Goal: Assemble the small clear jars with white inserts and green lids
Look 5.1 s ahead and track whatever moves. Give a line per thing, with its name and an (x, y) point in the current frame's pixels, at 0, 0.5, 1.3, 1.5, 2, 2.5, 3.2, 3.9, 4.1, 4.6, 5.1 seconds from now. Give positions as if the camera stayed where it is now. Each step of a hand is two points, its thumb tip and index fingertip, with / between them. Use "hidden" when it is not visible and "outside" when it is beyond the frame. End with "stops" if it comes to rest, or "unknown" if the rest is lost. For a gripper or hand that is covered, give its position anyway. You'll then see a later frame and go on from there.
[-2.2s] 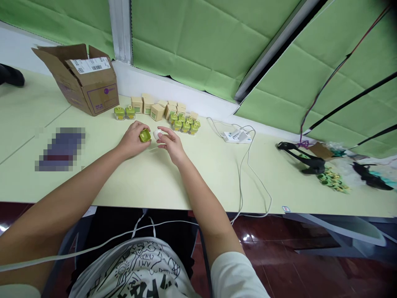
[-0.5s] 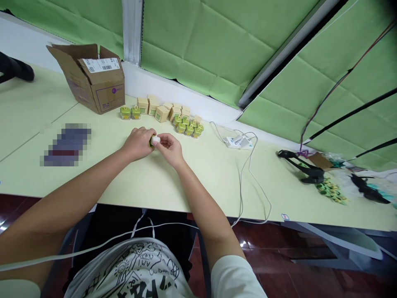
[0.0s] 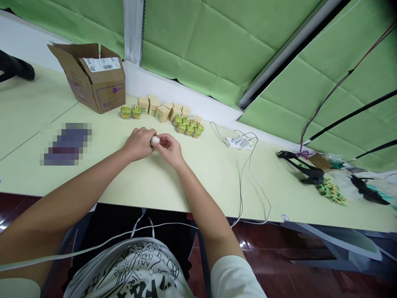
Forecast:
green lid: (152, 142) hidden hidden hidden hidden (151, 143) (153, 138) (156, 134) (157, 135) (159, 138) (155, 137)
left hand: (154, 144)/(156, 140) (153, 147)/(155, 141) (154, 147)/(156, 142) (153, 147)/(156, 142) (153, 147)/(158, 142) (162, 144)/(163, 136) (160, 145)/(165, 133) (159, 143)/(162, 130) (160, 143)/(163, 133) (160, 143)/(158, 132) (161, 144)/(158, 135)
right hand: (151, 142)/(156, 138) (150, 145)/(152, 141) (151, 145)/(153, 140) (150, 145)/(152, 140) (149, 146)/(155, 139) (154, 141)/(158, 137) (150, 141)/(154, 139) (155, 137)/(158, 137) (156, 136)/(157, 137) (160, 133)/(159, 135) (159, 134)/(162, 131)

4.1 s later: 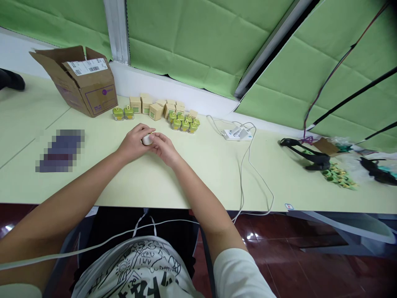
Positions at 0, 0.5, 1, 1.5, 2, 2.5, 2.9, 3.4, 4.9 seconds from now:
green lid: (150, 134) (152, 137) (149, 136) (153, 136) (157, 135) (162, 134) (157, 135) (153, 139) (152, 143)
white insert: (147, 140) (147, 137) (148, 138) (148, 136) (152, 135) (157, 135) (154, 137) hidden hidden
small clear jar: hidden hidden hidden hidden (144, 137) (144, 135) (149, 140) (151, 144) (149, 145)
left hand: (154, 142)/(156, 131) (153, 142)/(151, 131) (155, 143)/(151, 134) (158, 142)/(152, 129) (156, 144)/(152, 127) (148, 142)/(143, 127) (155, 149)/(153, 136) (158, 150)/(155, 139) (157, 148)/(157, 141)
right hand: (148, 135)/(150, 136) (152, 132)/(152, 134) (151, 133)/(155, 129) (153, 132)/(149, 139) (161, 130)/(162, 134) (166, 128)/(166, 132) (162, 131)/(163, 135) (158, 136)/(158, 139) (155, 139)/(155, 142)

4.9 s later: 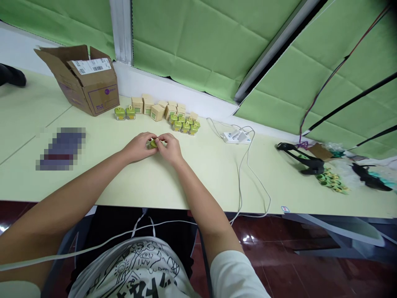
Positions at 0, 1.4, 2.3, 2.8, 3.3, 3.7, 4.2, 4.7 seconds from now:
green lid: (153, 143) (182, 132) stops
small clear jar: (151, 146) (182, 136) stops
green lid: (120, 110) (120, 110) (120, 110) (120, 110) (130, 121) (139, 130) (154, 143) (155, 143)
small clear jar: (120, 116) (120, 116) (120, 116) (120, 116) (131, 126) (138, 133) (153, 147) (152, 147)
small clear jar with green lid: (130, 113) (130, 113) (130, 113) (130, 113) (135, 113) (146, 128) stops
left hand: (158, 149)/(158, 141) (158, 153)/(157, 137) (155, 146)/(153, 134) (128, 118)/(108, 103) (140, 120)/(135, 112) (144, 139)/(144, 122) (161, 153)/(159, 133) (159, 152)/(159, 140)
right hand: (157, 140)/(156, 142) (184, 139)/(183, 129) (186, 137)/(188, 129) (175, 140)/(174, 138) (172, 141)/(172, 139) (171, 141)/(169, 138) (155, 142)/(155, 141) (157, 139)/(157, 141)

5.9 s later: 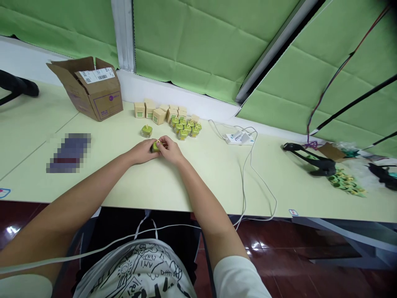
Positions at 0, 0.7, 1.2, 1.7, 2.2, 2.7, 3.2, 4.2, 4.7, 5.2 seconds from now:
green lid: (156, 146) (155, 145) (156, 145) (171, 138) (176, 140) (170, 141) (163, 142) (165, 146) stops
small clear jar: (154, 149) (153, 149) (153, 148) (153, 147) (147, 140) stops
white insert: hidden hidden hidden (168, 139) (173, 140) (166, 141) (157, 142) (161, 147) (160, 145) (159, 141)
left hand: (161, 153)/(159, 148) (162, 153)/(161, 146) (163, 153)/(158, 147) (161, 152)/(157, 144) (153, 145)/(146, 137) (159, 143)/(155, 134) (161, 147)/(159, 138) (165, 151)/(164, 145) (164, 148)/(165, 144) (161, 144)/(159, 139)
right hand: (156, 143)/(158, 144) (157, 143)/(154, 142) (156, 141)/(154, 142) (173, 134)/(172, 134) (176, 138)/(173, 136) (168, 137)/(166, 135) (162, 140)/(162, 137) (158, 142)/(158, 141) (160, 140)/(159, 140) (163, 138)/(163, 138)

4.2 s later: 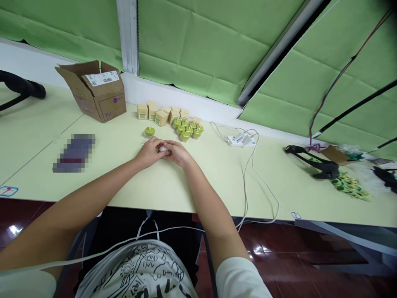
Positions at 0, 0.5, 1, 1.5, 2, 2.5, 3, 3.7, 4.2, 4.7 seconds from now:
green lid: (167, 147) (168, 149) (168, 147) (168, 148) (169, 146) (170, 147) (174, 143) (174, 143) (168, 142) (160, 141)
white insert: (163, 148) (163, 147) (162, 142) (140, 136) (145, 129) (159, 143) (158, 146) (158, 149) stops
left hand: (167, 152)/(166, 146) (167, 149)/(167, 145) (163, 145)/(161, 140) (141, 123)/(137, 126) (148, 127)/(141, 124) (161, 147)/(160, 139) (159, 150)/(161, 142) (159, 153)/(161, 141) (162, 151)/(163, 137) (162, 146)/(163, 135)
right hand: (161, 143)/(161, 143) (162, 142)/(161, 141) (166, 139)/(166, 139) (166, 141)/(165, 141) (168, 138)/(167, 140) (168, 139)/(169, 142) (167, 141)/(170, 140) (168, 141)/(170, 140) (168, 132)/(168, 138) (165, 135)/(163, 138)

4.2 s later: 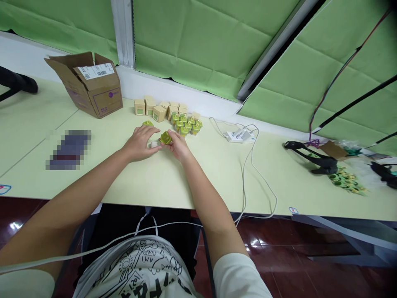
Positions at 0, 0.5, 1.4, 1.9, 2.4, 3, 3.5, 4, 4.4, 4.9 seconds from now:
green lid: (166, 138) (157, 137) (160, 135) (158, 135) (156, 135) (159, 136) (170, 135) (165, 138) (160, 141) (162, 140)
left hand: (160, 147)/(160, 133) (160, 142)/(160, 131) (161, 144)/(160, 129) (156, 138)/(156, 137) (155, 138)/(153, 138) (155, 139)/(154, 139) (156, 137)/(155, 137) (157, 138)/(156, 138) (156, 136)/(157, 136) (157, 139)/(158, 134)
right hand: (166, 127)/(166, 134) (162, 131)/(161, 133) (162, 134)/(164, 134) (162, 134)/(164, 135) (156, 136)/(162, 135) (161, 132)/(162, 134) (173, 133)/(172, 134) unknown

